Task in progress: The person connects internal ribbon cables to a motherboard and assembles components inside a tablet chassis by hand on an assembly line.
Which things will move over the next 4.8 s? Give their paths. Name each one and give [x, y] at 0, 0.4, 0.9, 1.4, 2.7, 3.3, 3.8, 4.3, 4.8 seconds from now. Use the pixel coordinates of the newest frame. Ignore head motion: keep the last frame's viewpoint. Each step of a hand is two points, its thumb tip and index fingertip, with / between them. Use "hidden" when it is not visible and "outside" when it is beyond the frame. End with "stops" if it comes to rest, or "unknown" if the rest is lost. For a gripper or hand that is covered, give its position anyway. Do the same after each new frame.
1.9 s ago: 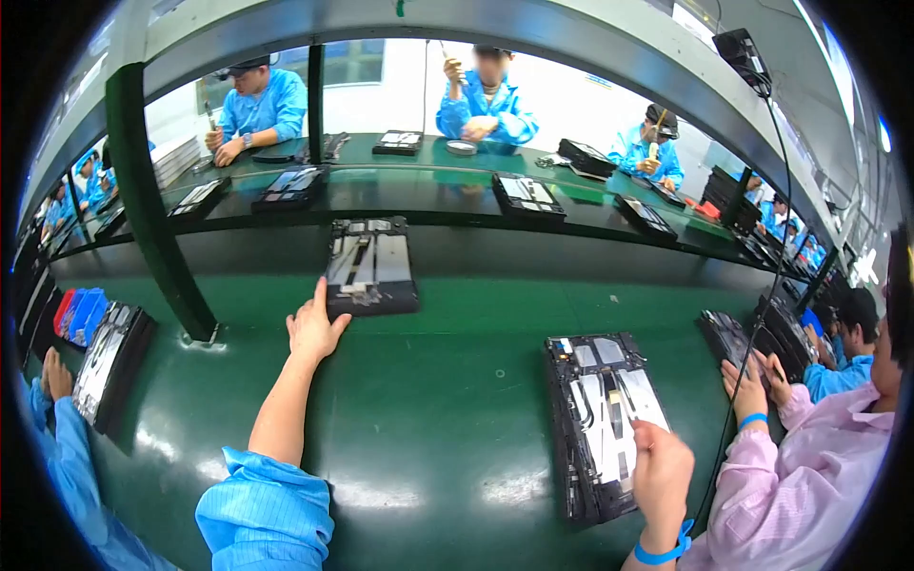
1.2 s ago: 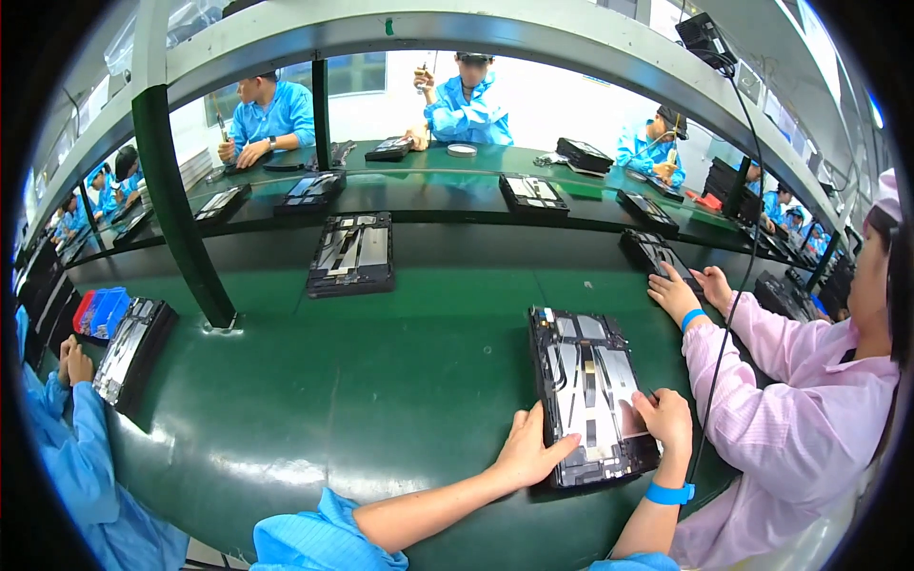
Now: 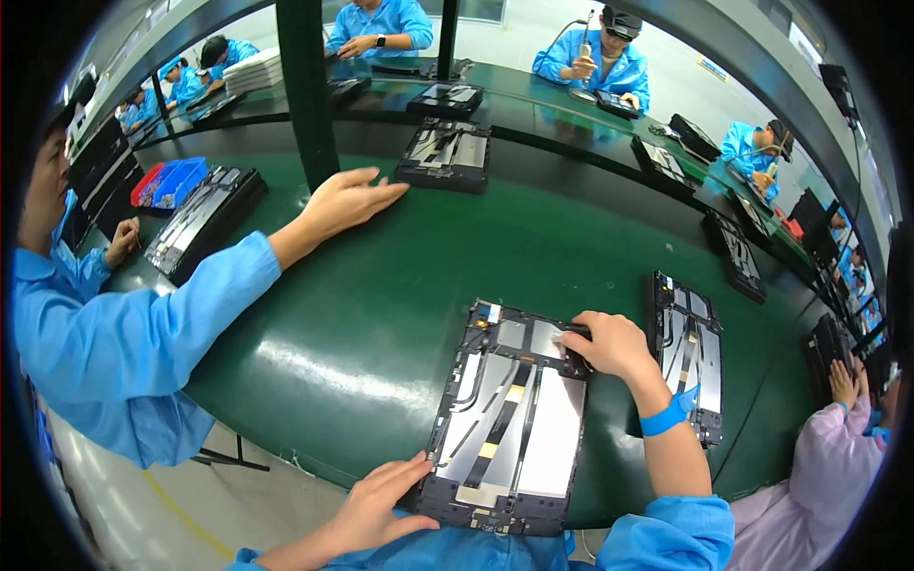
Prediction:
open tablet chassis with ribbon cables: [507, 418] [516, 442] [521, 434] [522, 424] [489, 433] [487, 430] [489, 433] [489, 434] [499, 434]
left hand: [437, 529]/[427, 463] [448, 563]/[436, 505] [495, 543]/[497, 505] [491, 537]/[496, 497] [451, 393]/[440, 382] [451, 394]/[439, 385] [455, 388]/[440, 382] stops
right hand: [564, 337]/[577, 325] [575, 369]/[592, 353] [491, 425]/[486, 419] [474, 392]/[467, 383] [498, 349]/[509, 347] [500, 349]/[512, 346] [505, 350]/[509, 344] [498, 367]/[508, 361] [501, 373]/[518, 371]

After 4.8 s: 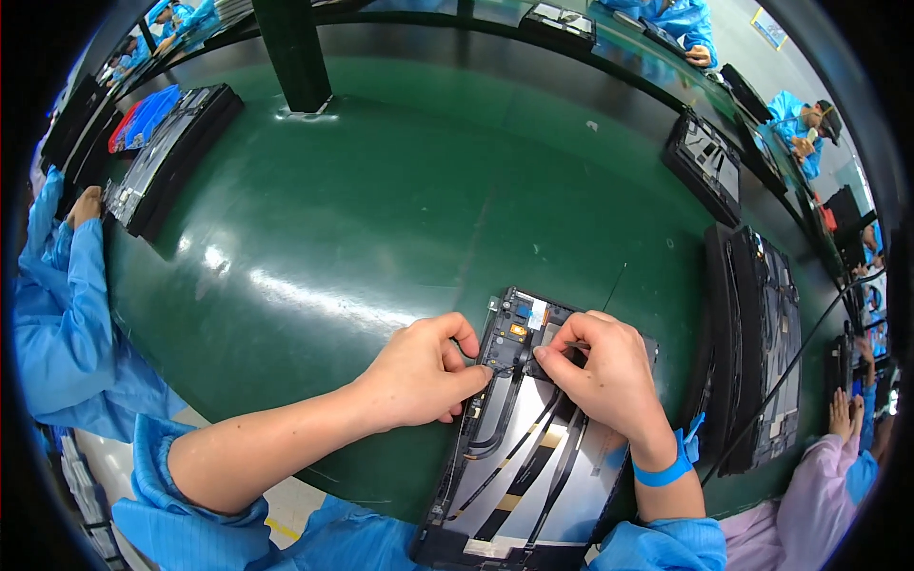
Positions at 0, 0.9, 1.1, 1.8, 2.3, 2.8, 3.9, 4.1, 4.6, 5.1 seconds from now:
open tablet chassis with ribbon cables: [534, 433] [530, 434] [528, 435] [532, 440] [533, 440] [551, 432] [560, 423] stops
thin black pry stick: [576, 347] [568, 349] [564, 346] [555, 335] [541, 335] [561, 342] [565, 371] [562, 373] [560, 392] [555, 395]
right hand: [543, 354]/[563, 353] [539, 356]/[564, 359] [537, 355]/[563, 358] [535, 350]/[557, 350] [538, 353]/[542, 345] [551, 366]/[566, 360] [552, 380]/[569, 378] [549, 381]/[568, 379] [552, 399]/[558, 397] [553, 401]/[560, 399]

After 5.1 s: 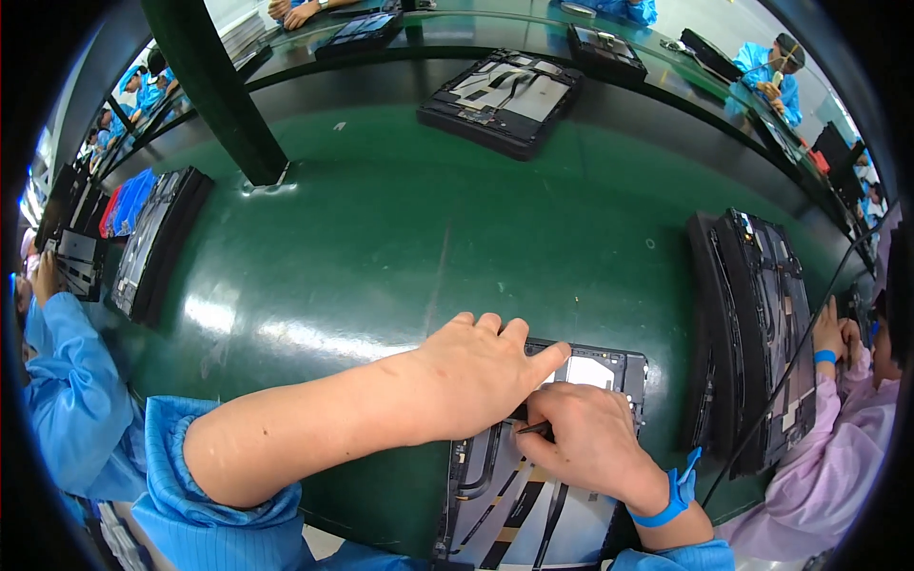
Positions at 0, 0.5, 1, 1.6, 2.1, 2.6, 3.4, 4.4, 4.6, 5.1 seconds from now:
open tablet chassis with ribbon cables: [540, 457] [547, 457] [536, 477] [537, 467] [534, 465] [543, 470] [543, 459] stops
thin black pry stick: [533, 428] [537, 424] [595, 392] hidden hidden hidden [644, 410] [628, 411] [638, 412] [664, 414]
left hand: [484, 405]/[548, 344] [487, 403]/[554, 313] [503, 378]/[546, 319] [575, 460]/[523, 425] [573, 474]/[550, 434] [595, 471]/[594, 420] [590, 489]/[601, 427] stops
right hand: [530, 435]/[540, 431] [533, 431]/[545, 428] [565, 404]/[577, 398] [597, 367]/[603, 358] [596, 373]/[603, 364] [615, 406]/[624, 397] [625, 425]/[634, 419] [631, 418]/[650, 400] [714, 406]/[751, 384] [803, 386]/[817, 371]

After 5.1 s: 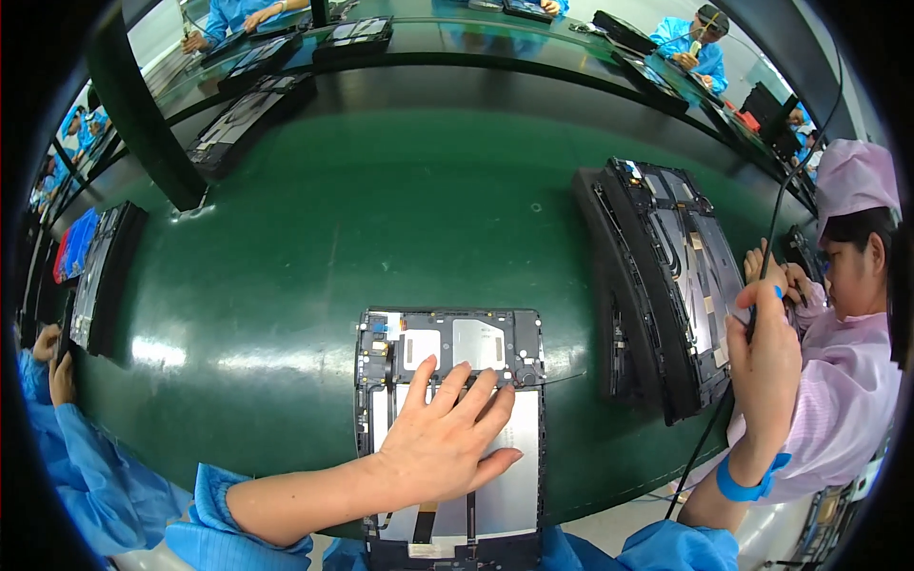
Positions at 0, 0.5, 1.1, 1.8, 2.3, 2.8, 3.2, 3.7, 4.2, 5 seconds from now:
thin black pry stick: [568, 371] [597, 369] [538, 348] [586, 358] [520, 345] [557, 347] hidden hidden hidden hidden
left hand: [511, 455]/[503, 396] [508, 366]/[503, 344] [508, 375]/[495, 362] [505, 456]/[516, 384] [511, 457]/[517, 388] [520, 454]/[520, 372] [516, 459]/[513, 377] stops
right hand: [735, 323]/[748, 304] [575, 367]/[585, 358] [535, 375]/[540, 358] [556, 375]/[568, 365] [502, 350]/[515, 345] [552, 353]/[571, 339] [559, 388]/[555, 375] [542, 389]/[556, 385] [547, 392]/[557, 404] [538, 385]/[564, 395]

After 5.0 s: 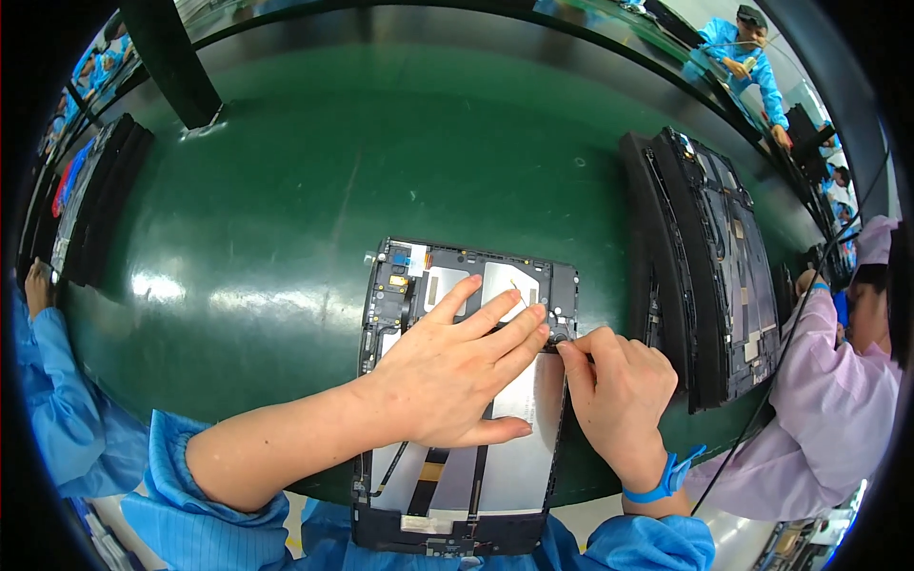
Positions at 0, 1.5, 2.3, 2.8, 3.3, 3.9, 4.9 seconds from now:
open tablet chassis with ribbon cables: [466, 395] [461, 398] [465, 402] [459, 401] [444, 429] [444, 423] [450, 416]
left hand: [524, 424]/[534, 329] [526, 426]/[535, 329] [524, 416]/[532, 321] [519, 408]/[531, 311] [355, 498]/[334, 474] [390, 499]/[368, 465] [389, 506]/[373, 470]
right hand: [563, 348]/[591, 363] [565, 348]/[584, 367] [565, 341]/[589, 352] [566, 344]/[581, 354] [393, 424]/[376, 406] [387, 418]/[380, 399] [389, 436]/[383, 420]

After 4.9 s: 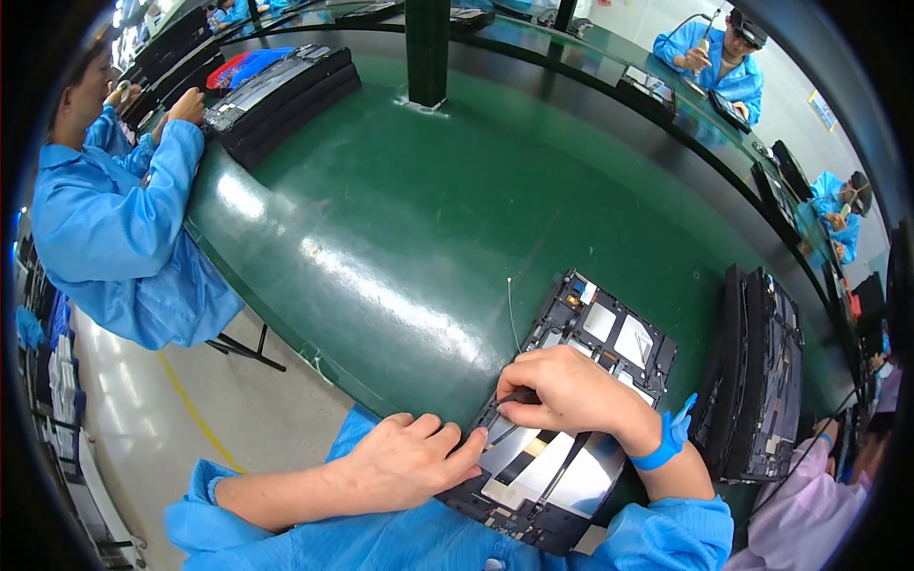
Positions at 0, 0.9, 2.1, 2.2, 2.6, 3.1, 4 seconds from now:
thin black pry stick: [511, 395] [495, 387] [532, 367] [530, 362] [548, 348] [566, 305] [551, 301]
left hand: [467, 473]/[475, 436] [479, 473]/[477, 436] [490, 475]/[500, 399] [490, 476]/[499, 399] [489, 476]/[497, 398] [495, 448]/[509, 385] [529, 336]/[523, 314]
right hand: [510, 410]/[508, 397] [508, 393]/[513, 379] [520, 384]/[530, 370] [521, 383]/[533, 369] [535, 365]/[546, 353] [553, 322]/[563, 314] [548, 324]/[559, 312]

